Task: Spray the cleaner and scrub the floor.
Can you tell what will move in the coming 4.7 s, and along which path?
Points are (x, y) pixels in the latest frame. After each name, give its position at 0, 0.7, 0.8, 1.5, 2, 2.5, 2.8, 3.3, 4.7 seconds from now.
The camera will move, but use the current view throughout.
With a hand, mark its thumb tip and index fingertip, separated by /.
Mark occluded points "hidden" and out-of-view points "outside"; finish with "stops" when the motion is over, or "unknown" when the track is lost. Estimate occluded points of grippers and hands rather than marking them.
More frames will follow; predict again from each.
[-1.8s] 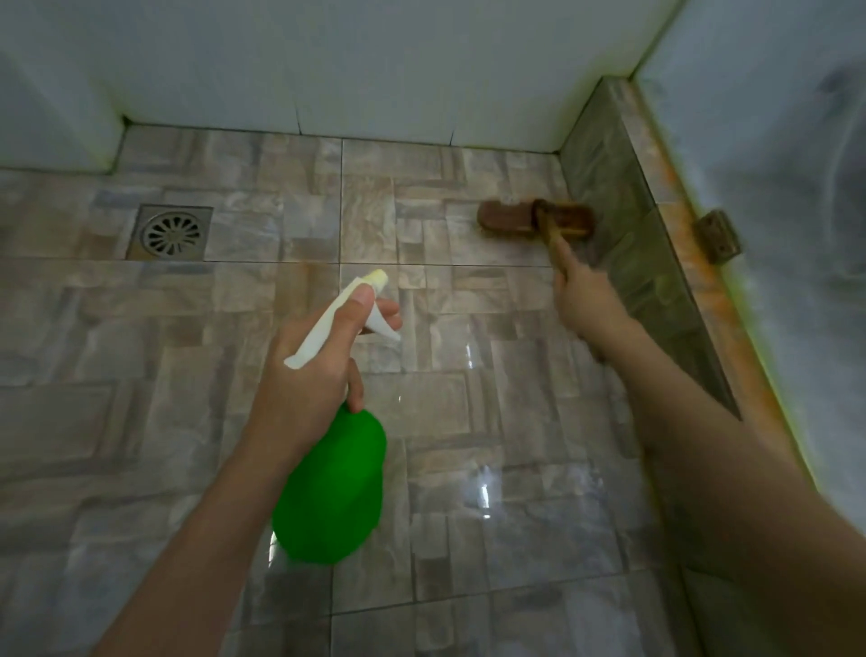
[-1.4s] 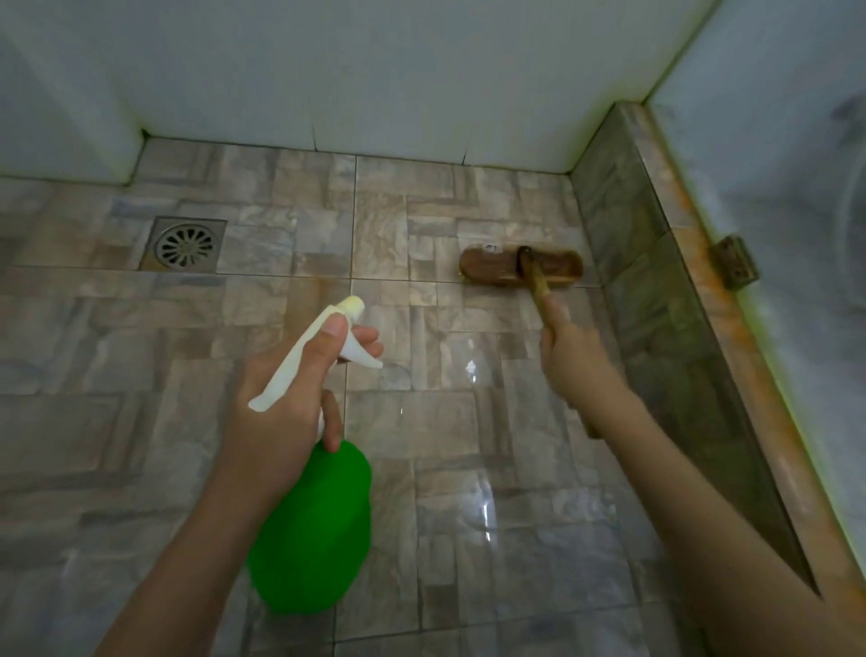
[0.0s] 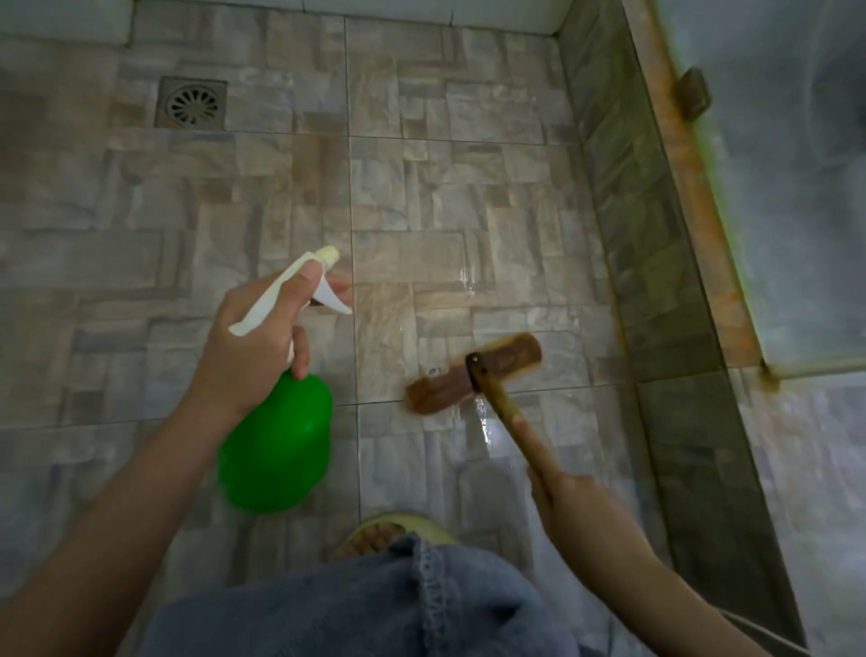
green spray bottle with white trigger: (281, 413) (227, 377) (228, 362) (249, 261) (206, 217) (187, 261) (184, 300) (109, 343) (169, 497)
wooden scrub brush with handle: (484, 382) (396, 190) (415, 252) (415, 69) (375, 28) (378, 151) (302, 126) (271, 119) (406, 351)
left hand: (306, 259)/(345, 278) (233, 213)/(274, 234) (233, 198)/(274, 223) (253, 94)/(290, 110) (194, 76)/(237, 84) (141, 109)/(173, 95) (120, 135)/(160, 125) (25, 173)/(61, 164) (149, 327)/(195, 342)
right hand: (528, 474)/(525, 407) (434, 244)/(405, 188) (453, 314)/(433, 256) (441, 104)/(414, 60) (400, 68)/(377, 24) (423, 207)/(398, 153) (351, 174)/(313, 126) (325, 162)/(292, 117) (471, 426)/(443, 362)

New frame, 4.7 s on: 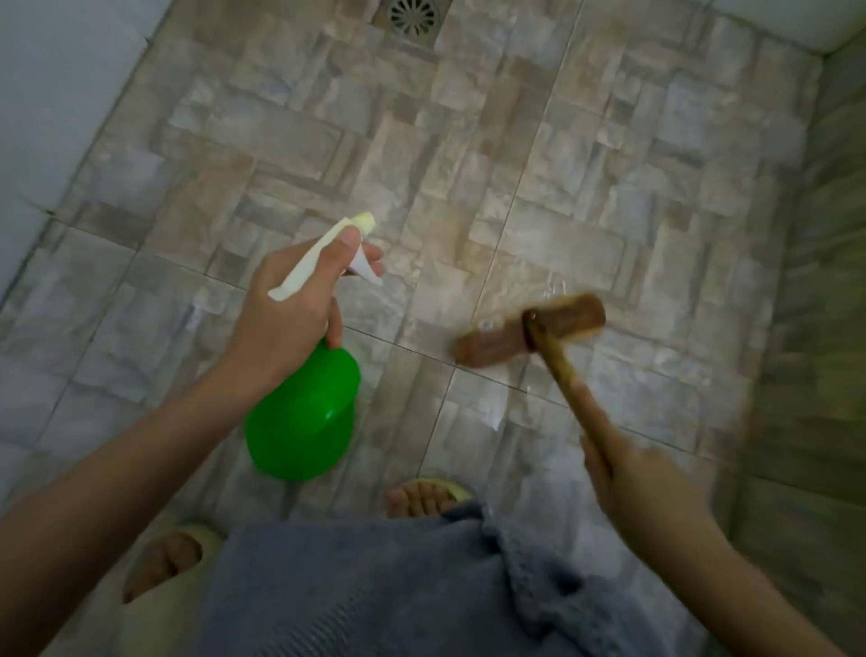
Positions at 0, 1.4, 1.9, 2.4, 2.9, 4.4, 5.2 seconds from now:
green spray bottle with white trigger: (309, 386) (191, 309) (205, 259) (240, 272) (325, 242) (178, 43) (31, 71)
wooden scrub brush with handle: (541, 340) (420, 131) outside (448, 25) (534, 39) outside outside
left hand: (347, 222)/(378, 254) (196, 132)/(236, 153) (218, 87)/(248, 103) (249, 96)/(290, 116) (367, 58)/(404, 94) outside outside
right hand: (577, 442)/(578, 368) (449, 203)/(432, 132) (438, 50)/outside (479, 90)/(443, 4) (560, 112)/(538, 21) (483, 19)/outside (405, 79)/(400, 13)

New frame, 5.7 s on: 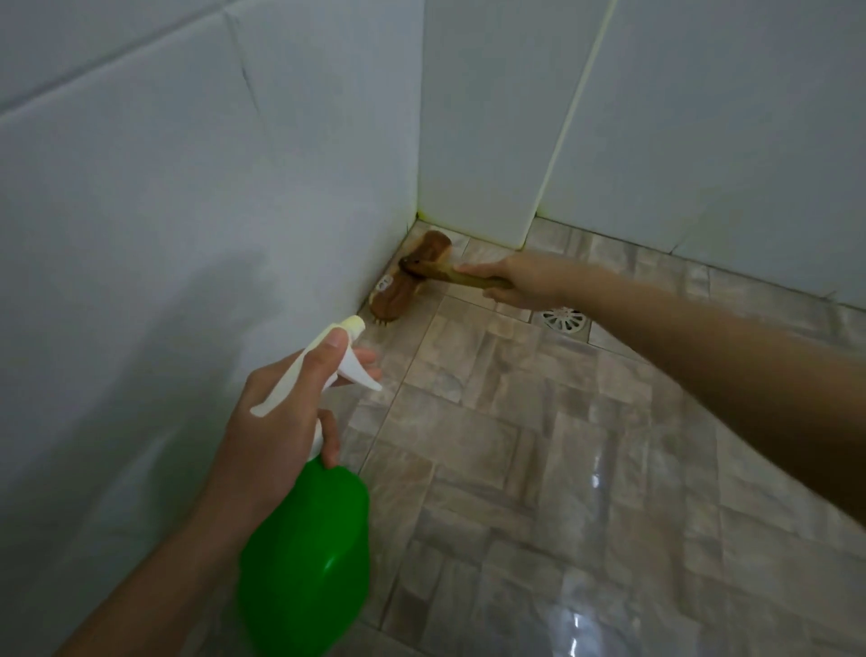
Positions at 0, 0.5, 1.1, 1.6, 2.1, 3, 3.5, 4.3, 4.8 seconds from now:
green spray bottle with white trigger: (309, 522) (349, 491) (343, 486) (291, 551) outside outside outside (371, 592) (436, 459)
wooden scrub brush with handle: (419, 272) (439, 267) (506, 273) (474, 309) (475, 415) (556, 559) (578, 482) (582, 304) (664, 350)
left hand: (329, 327)/(373, 352) (360, 308)/(398, 324) (356, 311)/(396, 334) (313, 345)/(353, 357) (227, 457)/(299, 472) (361, 497)/(408, 529) (401, 468)/(438, 476) (439, 376)/(473, 387) (541, 316)/(529, 357)
right hand: (489, 290)/(458, 266) (504, 283)/(478, 260) (578, 284)/(549, 265) (557, 318)/(521, 296) (575, 421)/(526, 393) outside/(579, 564) (597, 590)/(591, 467) (597, 349)/(586, 284) (669, 404)/(677, 347)

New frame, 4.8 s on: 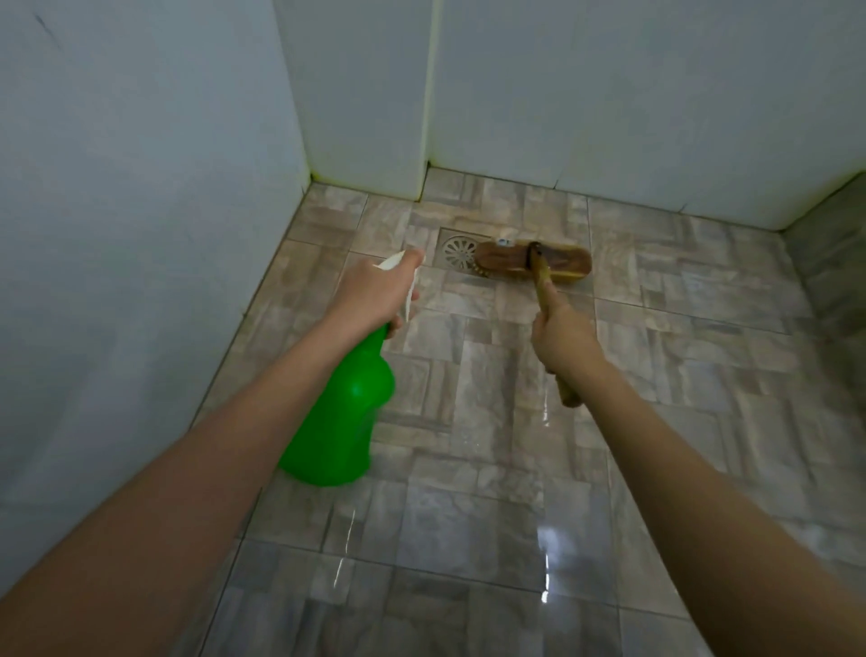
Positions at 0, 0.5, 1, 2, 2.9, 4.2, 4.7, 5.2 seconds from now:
green spray bottle with white trigger: (346, 393) (352, 395) (325, 411) (317, 415) (314, 424) (316, 414) (300, 409) (319, 407)
wooden scrub brush with handle: (539, 267) (539, 269) (495, 233) (498, 241) (517, 264) (464, 254) (463, 215) (502, 240)
left hand: (421, 249)/(418, 289) (421, 250)/(417, 294) (374, 245)/(388, 272) (363, 248)/(384, 275) (357, 251)/(381, 279) (349, 253)/(379, 277) (328, 248)/(357, 263) (361, 249)/(387, 269)
right hand: (547, 312)/(549, 263) (540, 319)/(548, 280) (508, 283)/(507, 240) (520, 287)/(514, 248) (535, 314)/(531, 271) (477, 302)/(472, 261) (473, 251)/(473, 216) (518, 285)/(517, 243)

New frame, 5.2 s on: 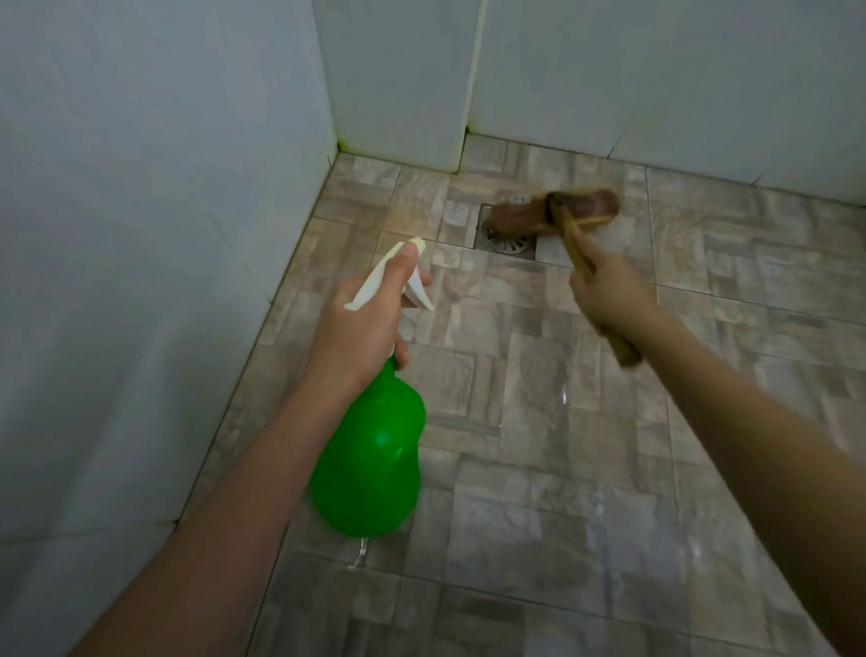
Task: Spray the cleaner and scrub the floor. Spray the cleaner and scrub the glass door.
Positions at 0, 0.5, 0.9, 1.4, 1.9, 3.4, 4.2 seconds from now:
green spray bottle with white trigger: (371, 427) (392, 431) (398, 429) (434, 392) (556, 434) hidden hidden
wooden scrub brush with handle: (560, 219) (574, 260) (567, 258) (548, 225) (608, 224) hidden hidden
left hand: (417, 237)/(449, 261) (433, 240)/(472, 268) (439, 234)/(469, 253) (437, 226)/(477, 244) (513, 215)/(556, 243) unknown
right hand: (578, 272)/(577, 223) (585, 325)/(587, 273) (577, 325)/(577, 274) (558, 286)/(559, 231) (643, 309)/(634, 255) unknown

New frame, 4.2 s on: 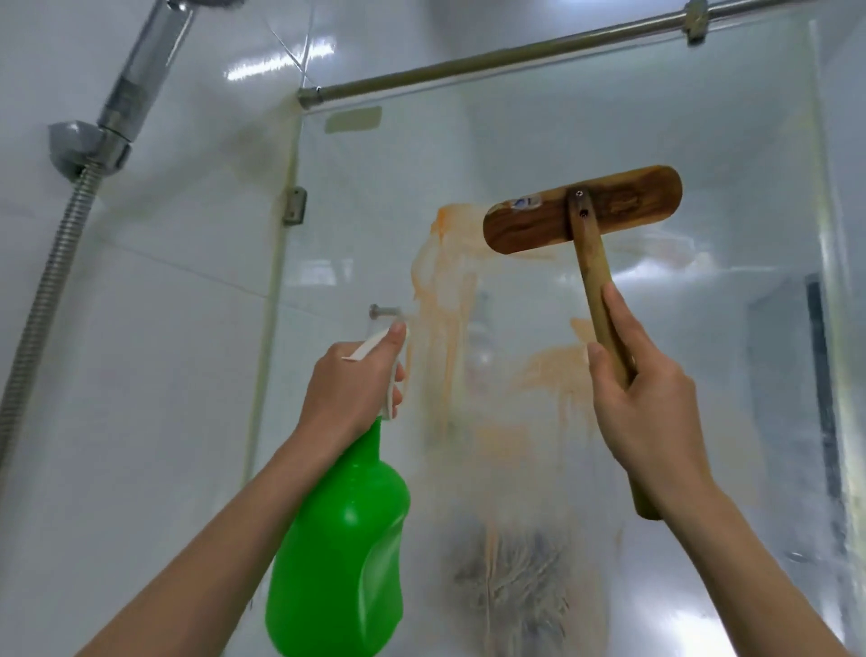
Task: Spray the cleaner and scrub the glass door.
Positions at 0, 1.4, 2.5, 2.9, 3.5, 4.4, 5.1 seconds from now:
green spray bottle with white trigger: (341, 526) (526, 386) (418, 424) (399, 434) (331, 424) (241, 476) (256, 580)
wooden scrub brush with handle: (586, 229) (726, 174) (649, 240) (625, 233) (521, 251) (402, 290) (493, 300)
left hand: (400, 318)/(401, 380) (540, 207)/(552, 246) (441, 236)/(461, 280) (421, 245)/(447, 283) (335, 240)/(363, 274) (246, 278)/(280, 318) (296, 360)/(329, 400)
right hand: (600, 344)/(613, 278) (744, 296)/(762, 219) (661, 323)/(673, 251) (642, 317)/(656, 256) (543, 332)/(544, 262) (431, 366)/(415, 298) (514, 407)/(519, 337)

